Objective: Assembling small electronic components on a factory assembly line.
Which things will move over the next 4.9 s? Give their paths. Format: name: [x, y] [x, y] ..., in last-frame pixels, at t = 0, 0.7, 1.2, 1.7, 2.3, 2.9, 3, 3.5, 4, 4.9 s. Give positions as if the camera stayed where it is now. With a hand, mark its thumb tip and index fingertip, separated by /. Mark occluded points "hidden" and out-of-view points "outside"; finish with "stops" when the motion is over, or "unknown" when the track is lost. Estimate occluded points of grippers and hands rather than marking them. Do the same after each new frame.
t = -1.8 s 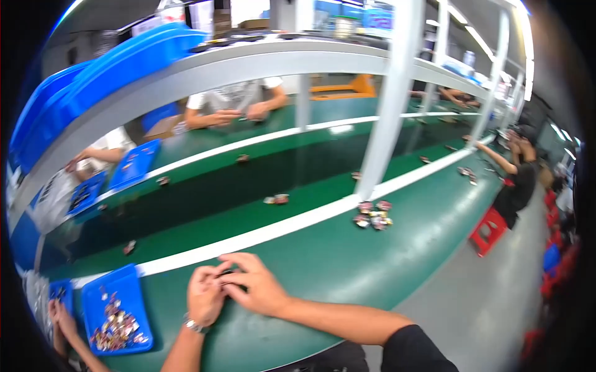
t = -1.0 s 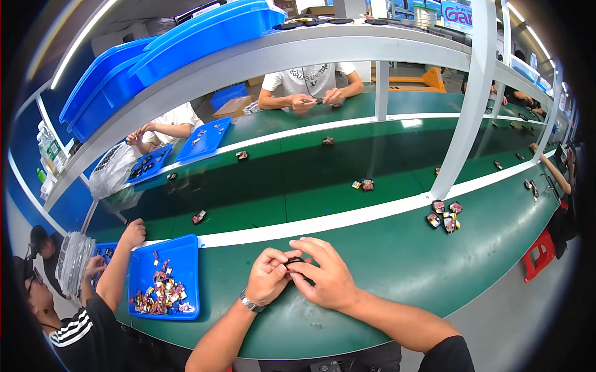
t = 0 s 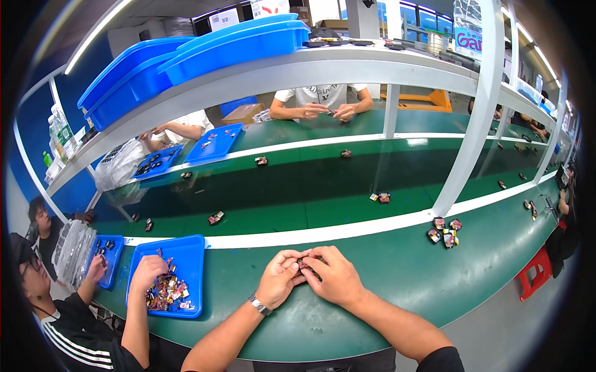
small black electronic module with red circuit board: [304, 264] [303, 263] [300, 266] [301, 264] [302, 270] [303, 273] [303, 273] [308, 272] [325, 210] [338, 205]
small black electronic module with red circuit board: [382, 197] [382, 197] [382, 197] [382, 197] [382, 197] [382, 197] [382, 197] [382, 197] [417, 192] [326, 266]
left hand: [296, 264]/[299, 255] [299, 263]/[302, 255] [296, 263]/[298, 255] [296, 262]/[297, 253] [297, 265]/[299, 255] [296, 266]/[299, 257] [296, 267]/[299, 257] [298, 263]/[300, 256] [315, 204]/[319, 201] [288, 250]/[305, 259]
right hand: [308, 270]/[307, 262] [309, 269]/[308, 264] [309, 270]/[306, 264] [306, 274]/[303, 260] [309, 268]/[306, 263] [309, 271]/[308, 265] [308, 270]/[309, 265] [308, 268]/[309, 262] [411, 198]/[421, 187] [318, 274]/[308, 236]

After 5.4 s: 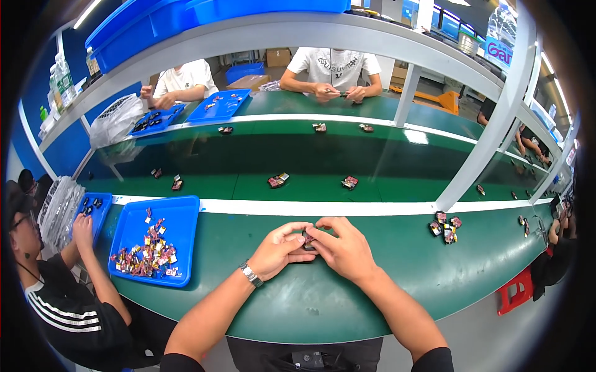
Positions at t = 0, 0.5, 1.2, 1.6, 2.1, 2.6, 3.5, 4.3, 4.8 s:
small black electronic module with red circuit board: [309, 241] [305, 232] [315, 233] [324, 229] [314, 225] [312, 226] [309, 226] [309, 226] [307, 230]
left hand: [303, 237]/[312, 228] [306, 240]/[313, 233] [303, 247]/[310, 234] [301, 244]/[308, 233] [300, 246]/[309, 235] [299, 246]/[308, 236] [298, 246]/[304, 237] [299, 247]/[307, 237] [299, 248]/[303, 244]
right hand: [317, 244]/[311, 231] [318, 250]/[314, 240] [314, 250]/[314, 247] stops

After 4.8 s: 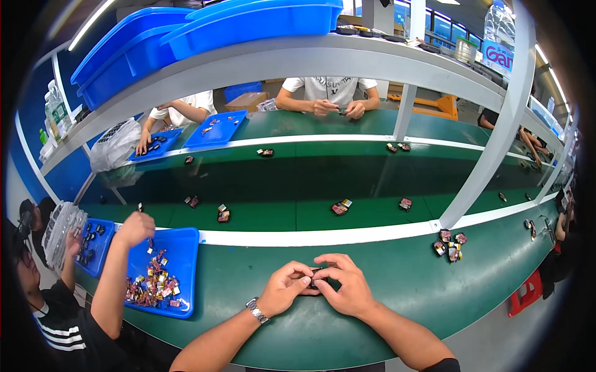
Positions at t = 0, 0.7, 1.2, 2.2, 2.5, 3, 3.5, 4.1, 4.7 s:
small black electronic module with red circuit board: [316, 277] [320, 279] [317, 277] [316, 276] [312, 282] [307, 284] [316, 288] [326, 280] [363, 227]
small black electronic module with red circuit board: [341, 206] [341, 206] [341, 206] [341, 206] [341, 206] [341, 206] [341, 206] [341, 206] [401, 206]
left hand: [306, 278]/[310, 273] [304, 278]/[309, 267] [304, 277]/[310, 269] [303, 277]/[308, 267] [303, 273]/[309, 263] [305, 273]/[312, 265] [307, 274]/[311, 266] [302, 269]/[304, 260] [309, 272]/[313, 265]
right hand: [319, 282]/[317, 277] [315, 284]/[313, 279] [316, 285]/[310, 276] [314, 285]/[310, 276] [317, 279]/[315, 271] [319, 279]/[316, 272] [316, 278]/[314, 272] [320, 258]/[321, 254] [390, 209]/[408, 197]

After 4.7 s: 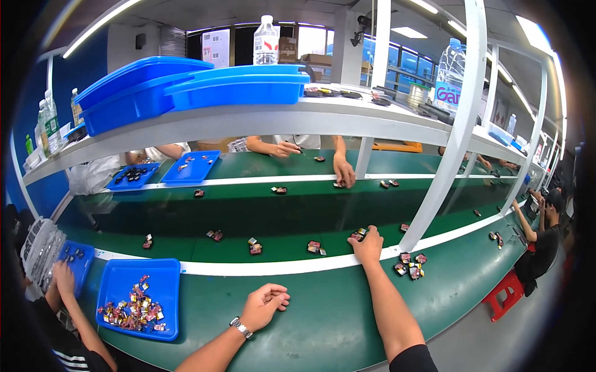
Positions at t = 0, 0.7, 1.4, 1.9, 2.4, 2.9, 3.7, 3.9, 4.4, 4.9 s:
small black electronic module with red circuit board: [359, 235] [278, 314] [284, 300] [287, 298] [289, 297] [294, 299] [292, 297] [295, 295] [293, 291] [285, 293]
right hand: [351, 240]/[367, 228] [293, 313]/[283, 278] [291, 300]/[294, 287] [292, 305]/[289, 300] [290, 305]/[289, 300] [290, 306]/[288, 302] [288, 307]/[282, 298] [287, 306]/[282, 297] [286, 306]/[281, 297] [288, 302]/[285, 296]

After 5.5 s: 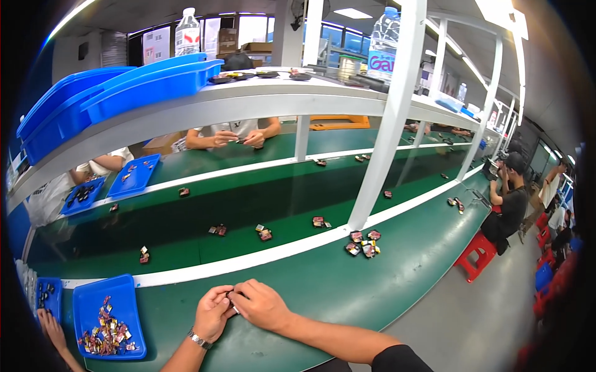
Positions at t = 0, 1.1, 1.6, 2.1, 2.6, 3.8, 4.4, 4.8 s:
small black electronic module with red circuit board: [234, 301] [269, 224] [272, 229] stops
small black electronic module with red circuit board: [264, 233] [264, 233] [279, 228] [223, 312] [224, 301] [218, 303] [225, 299] [231, 302]
left hand: [228, 299]/[230, 289] [235, 296]/[237, 287] [235, 298]/[238, 292] [228, 294]/[244, 297] [232, 298]/[239, 288] [232, 297]/[237, 286] [234, 301]/[239, 287] [236, 305]/[241, 291]
right hand: [238, 301]/[235, 296] [299, 214]/[304, 209] [281, 233]/[293, 225] [251, 308]/[234, 285] [244, 299]/[238, 290] [245, 303]/[241, 298] [246, 304]/[243, 300] [246, 308]/[242, 305]

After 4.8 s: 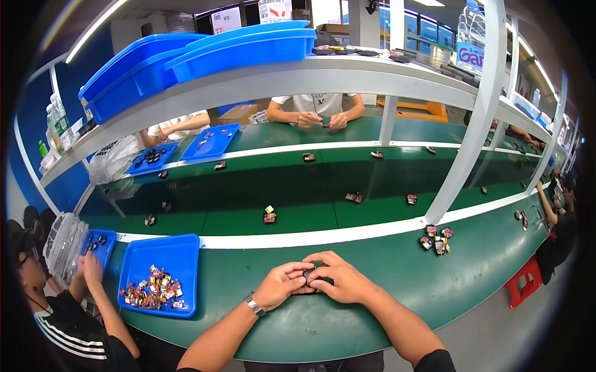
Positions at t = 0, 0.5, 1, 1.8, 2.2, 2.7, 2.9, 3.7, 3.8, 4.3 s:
small black electronic module with red circuit board: [310, 275] [306, 274] [307, 272] [307, 270] [305, 272] [305, 274] [308, 275] [308, 277] [308, 277] [360, 209]
right hand: [314, 284]/[310, 280] [309, 280]/[307, 274] [308, 282]/[303, 274] [309, 279]/[303, 271] [310, 276]/[309, 269] [310, 276]/[308, 267] [312, 276]/[310, 264] [313, 272]/[312, 266] [313, 272]/[312, 266] [356, 203]/[362, 201]

